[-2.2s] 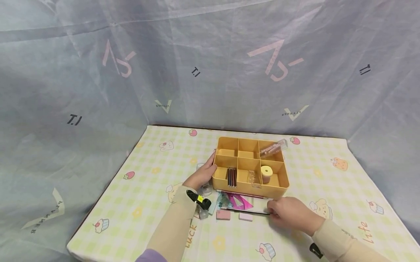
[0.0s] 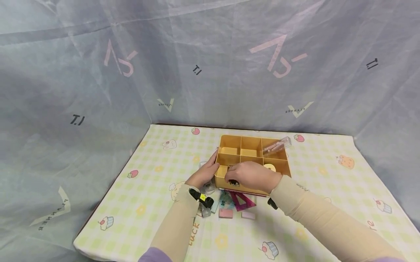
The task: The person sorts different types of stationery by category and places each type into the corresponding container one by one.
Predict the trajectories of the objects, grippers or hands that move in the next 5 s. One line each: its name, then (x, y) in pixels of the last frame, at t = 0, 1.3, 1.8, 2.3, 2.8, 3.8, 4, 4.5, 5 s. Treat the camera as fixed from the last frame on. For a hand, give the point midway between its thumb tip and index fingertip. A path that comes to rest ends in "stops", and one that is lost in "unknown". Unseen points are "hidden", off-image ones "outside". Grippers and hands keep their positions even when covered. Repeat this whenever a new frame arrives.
red pencil: (243, 192) (242, 192) (254, 201) (267, 193) (259, 157) (228, 170) hidden hidden hidden
right hand: (231, 181) (254, 200) (268, 204) (274, 194) (268, 147) (228, 171) (229, 176) (235, 173) (246, 217)

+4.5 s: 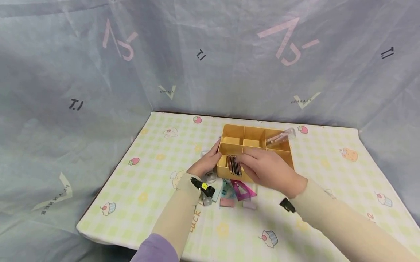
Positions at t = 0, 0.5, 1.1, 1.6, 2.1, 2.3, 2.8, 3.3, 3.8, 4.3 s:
lilac eraser: (249, 205) (247, 205) (259, 148) (257, 140) hidden hidden hidden hidden hidden hidden
pink eraser: (227, 202) (227, 202) (227, 202) (227, 202) (227, 202) (227, 202) (227, 202) (225, 202) (230, 201) (259, 145)
right hand: (239, 165) (248, 208) (262, 152) (261, 142) (262, 146) (265, 148) (247, 189) (228, 205) (234, 204) (260, 149)

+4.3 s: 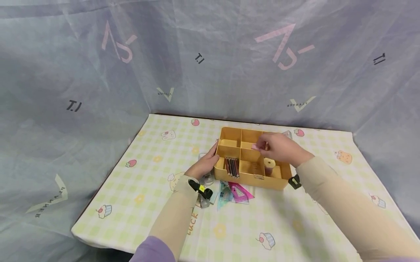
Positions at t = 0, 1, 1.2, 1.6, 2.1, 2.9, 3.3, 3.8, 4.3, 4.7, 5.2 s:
clear protractor: (241, 199) (241, 199) (241, 199) hidden hidden (238, 194) (252, 182) (260, 162) (259, 165) (254, 168) (249, 166)
right hand: (258, 151) (260, 150) (260, 151) (246, 194) (236, 196) (241, 196) (254, 187) (262, 160) (262, 165) (258, 171) (255, 167)

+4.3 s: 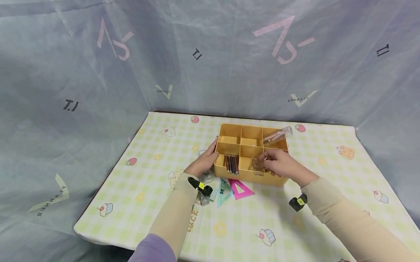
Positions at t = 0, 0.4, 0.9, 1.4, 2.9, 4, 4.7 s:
clear protractor: (259, 162) (254, 165) (249, 163) stops
teal set square: (224, 192) (224, 192) (224, 192) (223, 191) (261, 162) (248, 163) (246, 164)
right hand: (262, 162) (258, 168) (255, 164) (231, 201) (270, 158) (255, 162) (243, 199)

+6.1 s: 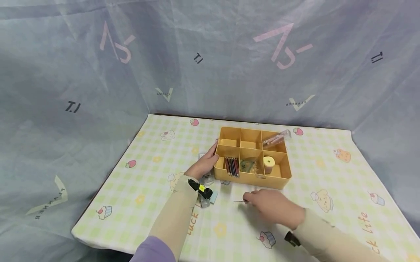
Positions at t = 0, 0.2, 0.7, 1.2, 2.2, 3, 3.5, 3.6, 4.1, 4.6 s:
magenta set square: (246, 201) (260, 189) (254, 150) (252, 162) (252, 166) stops
clear plastic case: (207, 178) (207, 178) (207, 178) (207, 178) (207, 178) (207, 178) (207, 173) (207, 173) (206, 159) (241, 118)
right hand: (252, 204) (258, 192) (256, 148) (253, 159) unknown

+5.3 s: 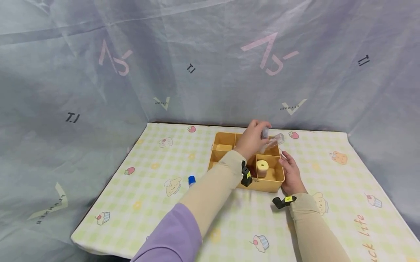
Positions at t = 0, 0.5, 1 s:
clear plastic case: (264, 137) (276, 148) (273, 148)
left hand: (272, 134) (272, 149) (264, 132)

